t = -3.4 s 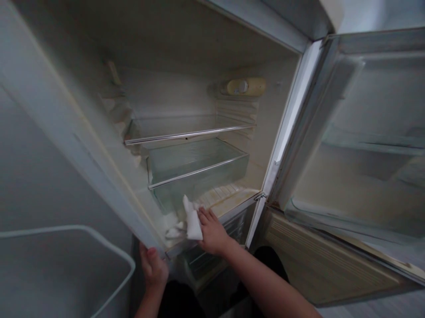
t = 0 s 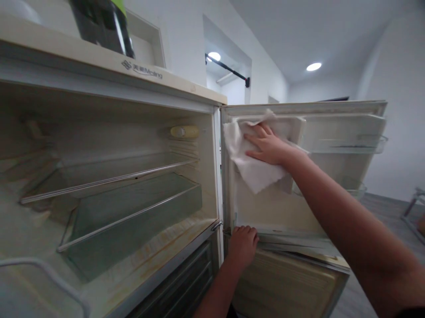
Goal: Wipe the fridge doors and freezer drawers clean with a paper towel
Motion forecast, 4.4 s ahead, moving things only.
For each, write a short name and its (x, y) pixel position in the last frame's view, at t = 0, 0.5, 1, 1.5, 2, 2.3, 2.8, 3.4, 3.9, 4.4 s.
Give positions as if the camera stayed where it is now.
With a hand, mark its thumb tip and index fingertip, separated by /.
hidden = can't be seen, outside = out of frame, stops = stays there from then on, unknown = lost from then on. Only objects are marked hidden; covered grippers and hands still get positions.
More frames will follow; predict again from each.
white paper towel: (254, 155) (279, 145) (244, 159) (258, 158) (244, 147) (231, 172) (267, 174) (248, 171) (239, 170) (253, 164)
left hand: (256, 238)/(256, 238) (249, 245)/(248, 245) (252, 242)/(251, 241) (254, 239)/(254, 238) (255, 239)/(254, 239) stops
right hand: (248, 152)/(246, 134) (261, 148)/(261, 140) (244, 165)/(238, 166) (261, 168)/(256, 168) (244, 151)/(239, 151) (231, 172)/(229, 163) (273, 173)/(262, 159) (247, 166)/(247, 165) (229, 187)/(229, 159) (237, 169)/(236, 165)

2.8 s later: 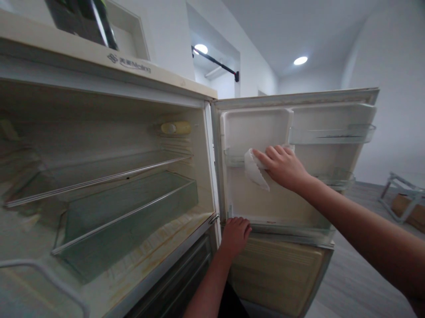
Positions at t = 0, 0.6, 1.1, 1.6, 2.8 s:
white paper towel: (259, 165) (241, 163) (233, 163) (245, 157) (232, 159)
right hand: (264, 164)/(253, 152) (240, 158)/(239, 159) (224, 180)/(223, 153) (230, 162)/(229, 158) (231, 163)/(225, 156)

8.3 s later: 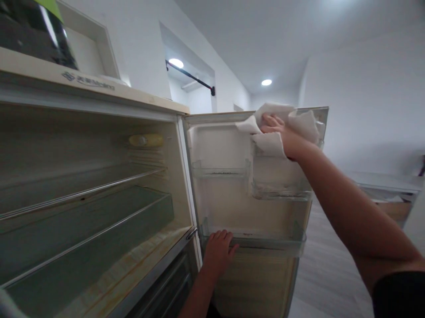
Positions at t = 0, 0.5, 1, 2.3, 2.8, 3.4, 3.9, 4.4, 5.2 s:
white paper towel: (257, 182) (265, 139) (284, 140) (271, 154) (271, 155) (288, 158) (270, 146) (284, 145) (277, 147)

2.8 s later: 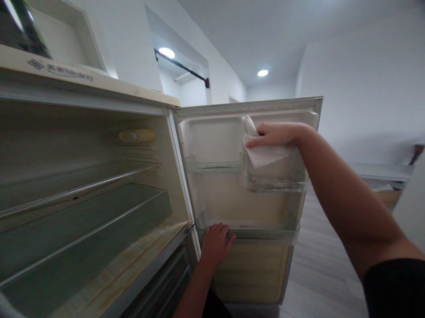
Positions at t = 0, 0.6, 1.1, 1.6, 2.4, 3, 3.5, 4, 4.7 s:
white paper towel: (264, 148) (282, 150) (264, 139) (277, 137) (271, 140) (254, 138) (277, 141) (283, 141) (276, 165)
right hand: (245, 146)/(252, 146) (260, 147)/(273, 143) (255, 147)/(252, 136) (272, 144)/(276, 140) (256, 148)/(258, 140) (252, 157)/(258, 149) (279, 143)/(283, 140) (280, 144)/(286, 136) (268, 178)/(258, 170)

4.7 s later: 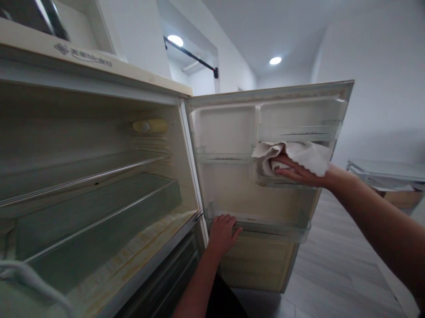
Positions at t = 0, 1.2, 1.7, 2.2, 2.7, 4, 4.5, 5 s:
white paper towel: (289, 157) hidden (275, 170) (279, 169) (301, 170) (276, 175) (297, 175) (299, 177)

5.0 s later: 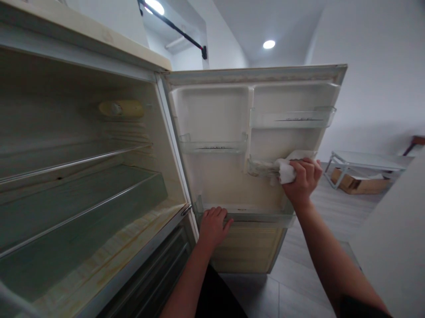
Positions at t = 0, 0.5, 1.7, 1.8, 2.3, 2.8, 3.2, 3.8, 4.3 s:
white paper towel: (291, 169) (291, 171) (208, 165) (211, 165) (211, 175) (240, 186) (270, 182) (270, 181) (237, 187)
right hand: (285, 170)/(289, 165) (284, 174)/(289, 166) (205, 177)/(205, 172) (211, 172)/(210, 168) (213, 192)/(203, 180) (253, 193)/(247, 192) (281, 185)/(273, 182) (274, 186)/(269, 182) (242, 196)/(237, 192)

